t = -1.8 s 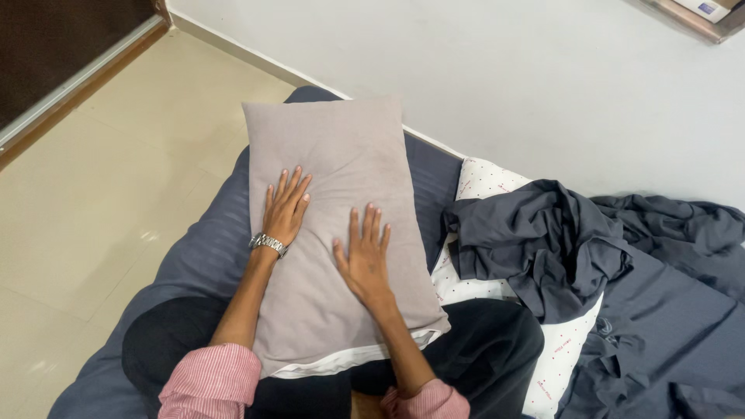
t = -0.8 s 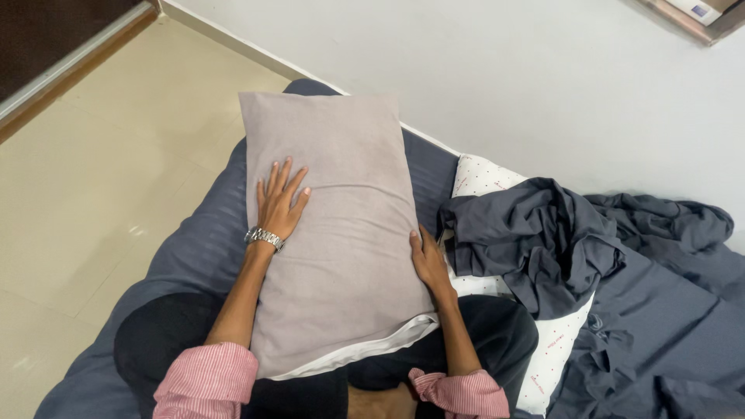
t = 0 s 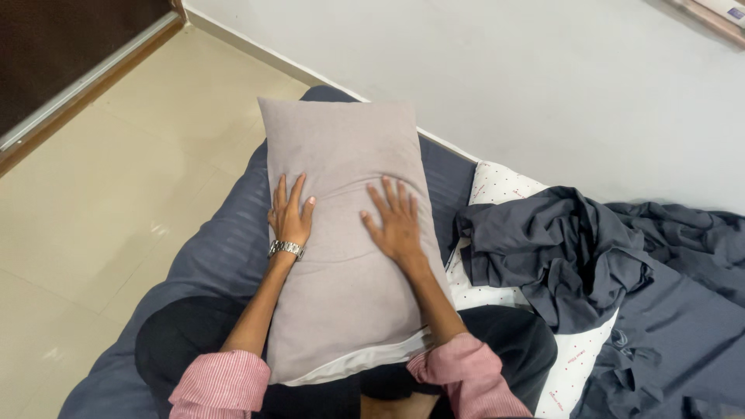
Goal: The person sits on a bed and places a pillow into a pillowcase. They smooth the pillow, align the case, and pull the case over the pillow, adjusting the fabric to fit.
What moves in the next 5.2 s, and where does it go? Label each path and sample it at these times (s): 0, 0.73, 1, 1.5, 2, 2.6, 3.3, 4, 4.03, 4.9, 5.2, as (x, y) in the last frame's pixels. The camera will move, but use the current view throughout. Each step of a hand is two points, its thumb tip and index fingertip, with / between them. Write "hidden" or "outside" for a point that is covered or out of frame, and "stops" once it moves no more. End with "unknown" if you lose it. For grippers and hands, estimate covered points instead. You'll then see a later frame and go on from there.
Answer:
mauve-covered pillow: (349, 237) (349, 237) (361, 233) (407, 158) (344, 244) (359, 253) (361, 260) (359, 251) stops
left hand: (314, 200)/(302, 177) (327, 219)/(347, 204) (338, 215)/(347, 200) (313, 196)/(324, 172) (251, 175)/(278, 173) (307, 193)/(264, 178) (298, 197)/(273, 176) (311, 212)/(332, 185) (311, 211)/(332, 185) (317, 205)/(318, 188) (324, 200)/(327, 181)
right hand: (363, 214)/(371, 185) (412, 212)/(430, 198) (422, 219)/(436, 226) (423, 187)/(424, 195) (417, 224)/(436, 221) (424, 262)/(447, 273) (441, 323)/(466, 313) (363, 139)/(365, 126) (369, 137)/(371, 125) (266, 158)/(274, 150) (331, 157)/(338, 133)

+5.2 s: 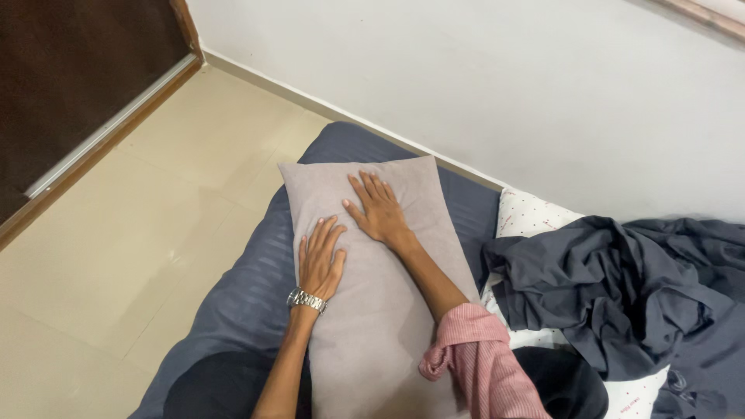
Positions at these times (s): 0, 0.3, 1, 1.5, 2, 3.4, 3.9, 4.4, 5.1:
left hand: (341, 252)/(343, 230) (341, 259)/(342, 234) (264, 234)/(290, 217) (350, 250)/(346, 224) (339, 251)/(337, 225) (376, 300)/(364, 268) (384, 290)/(388, 259) (379, 310)/(373, 276) (390, 245)/(387, 218)
right hand: (347, 203)/(352, 175) (399, 204)/(411, 181) (281, 262)/(292, 223) (400, 236)/(410, 206) (367, 253)/(381, 216) (444, 279)/(451, 253) (410, 293)/(421, 253) (428, 277)/(444, 249) (394, 250)/(405, 221)

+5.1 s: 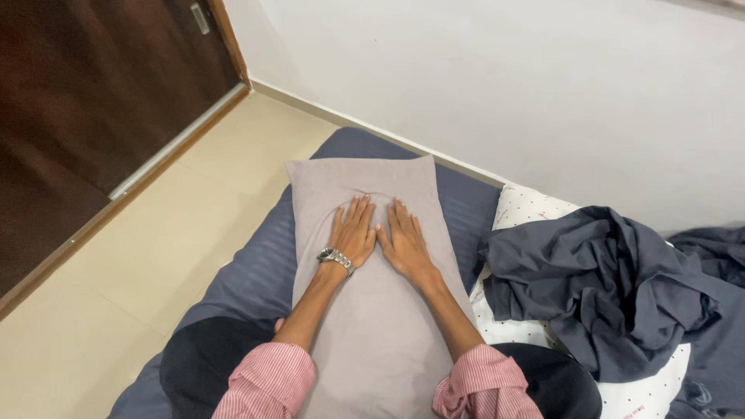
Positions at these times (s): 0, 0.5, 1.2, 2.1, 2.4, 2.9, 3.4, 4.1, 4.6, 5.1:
left hand: (374, 228)/(372, 203) (369, 238)/(367, 208) (363, 269)/(356, 241) (360, 292)/(345, 260) (359, 292)/(344, 258) (361, 299)/(342, 266) (367, 322)/(344, 286) (380, 323)/(374, 291) (385, 335)/(373, 299) (371, 356)/(348, 318)
right hand: (377, 232)/(390, 206) (375, 237)/(387, 206) (373, 279)/(390, 247) (399, 292)/(419, 262) (393, 290)/(416, 258) (396, 303)/(419, 271) (396, 331)/(420, 294) (378, 321)/(382, 283) (389, 324)/(405, 284) (404, 337)/(437, 303)

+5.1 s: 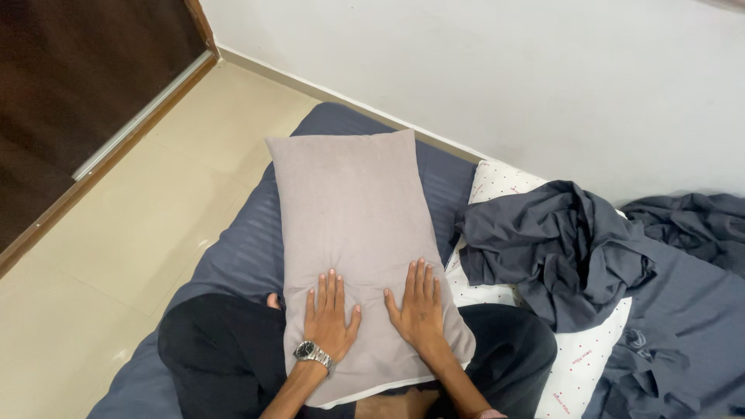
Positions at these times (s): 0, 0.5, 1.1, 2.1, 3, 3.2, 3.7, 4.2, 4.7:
mauve-covered pillow: (360, 261) (360, 261) (360, 261) (360, 261) (360, 261) (360, 252) (354, 246) (355, 263) (353, 272)
dark grey pillowcase: (556, 250) (556, 250) (556, 250) (556, 250) (556, 250) (556, 250) (556, 250) (556, 250) (535, 235)
left hand: (357, 309)/(336, 276) (349, 210)/(354, 185) (340, 190)/(335, 168) (348, 207)/(339, 183) (344, 228)/(339, 206) (321, 253)/(291, 232) (309, 228)/(290, 200) (316, 268)/(293, 233) (309, 284)/(287, 256)
right hand: (387, 293)/(416, 263) (370, 210)/(383, 177) (354, 189)/(361, 164) (347, 204)/(363, 171) (363, 220)/(375, 191) (394, 235)/(417, 211) (401, 251)/(413, 222) (404, 261)/(416, 232) (571, 220)/(609, 206)

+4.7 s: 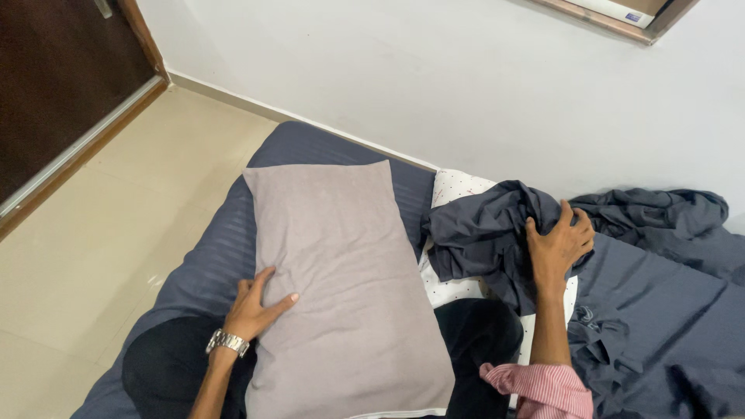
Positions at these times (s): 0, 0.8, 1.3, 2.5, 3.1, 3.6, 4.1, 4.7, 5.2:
dark grey pillowcase: (503, 235) (319, 157) (338, 218) (351, 219) (366, 228) (340, 220) (283, 60) (333, 213) (326, 215)
left hand: (294, 298)/(269, 271) (252, 202)/(295, 188) (277, 199)/(274, 192) (311, 216)/(321, 195) (301, 227)/(293, 217) (254, 199)/(257, 183) (113, 70)/(115, 56) (272, 294)/(258, 287) (225, 310)/(228, 297)
right hand: (533, 220)/(564, 206) (374, 237)/(365, 207) (426, 192)/(423, 182) (427, 194)/(427, 192) (398, 280)/(407, 252) (414, 249)/(418, 237) (471, 42)/(465, 20) (438, 246)/(433, 236) (424, 230)/(425, 223)

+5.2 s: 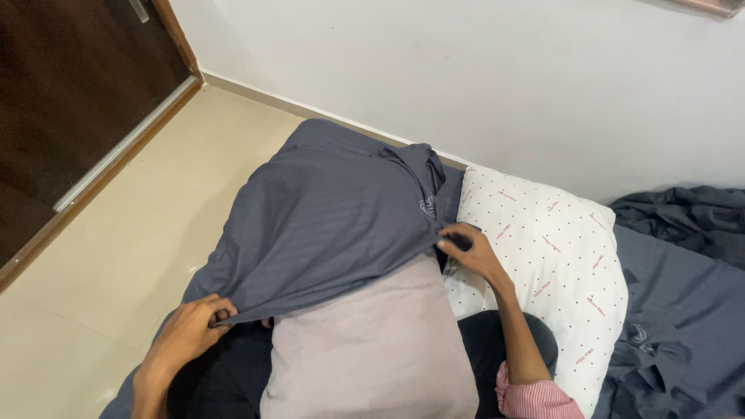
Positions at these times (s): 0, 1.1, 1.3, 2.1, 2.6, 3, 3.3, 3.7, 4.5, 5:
dark grey pillowcase: (338, 227) (333, 201) (339, 208) (335, 213) (371, 177) (371, 174) (355, 202) (351, 193) (346, 134) (339, 164)
left hand: (230, 327)/(233, 313) (332, 270)/(312, 234) (340, 250)/(333, 237) (307, 250)/(295, 237) (347, 158)/(349, 139) (409, 274)/(400, 236) (351, 271)/(350, 234) (320, 215)/(326, 204) (297, 214)/(299, 195) (277, 189)/(277, 203)
right hand: (441, 246)/(442, 237) (329, 289)/(320, 257) (361, 249)/(356, 237) (402, 218)/(423, 206) (423, 106)/(419, 99) (314, 191)/(297, 175) (400, 255)/(416, 211) (431, 228)/(427, 216) (424, 189)/(418, 179) (409, 199)/(415, 187)

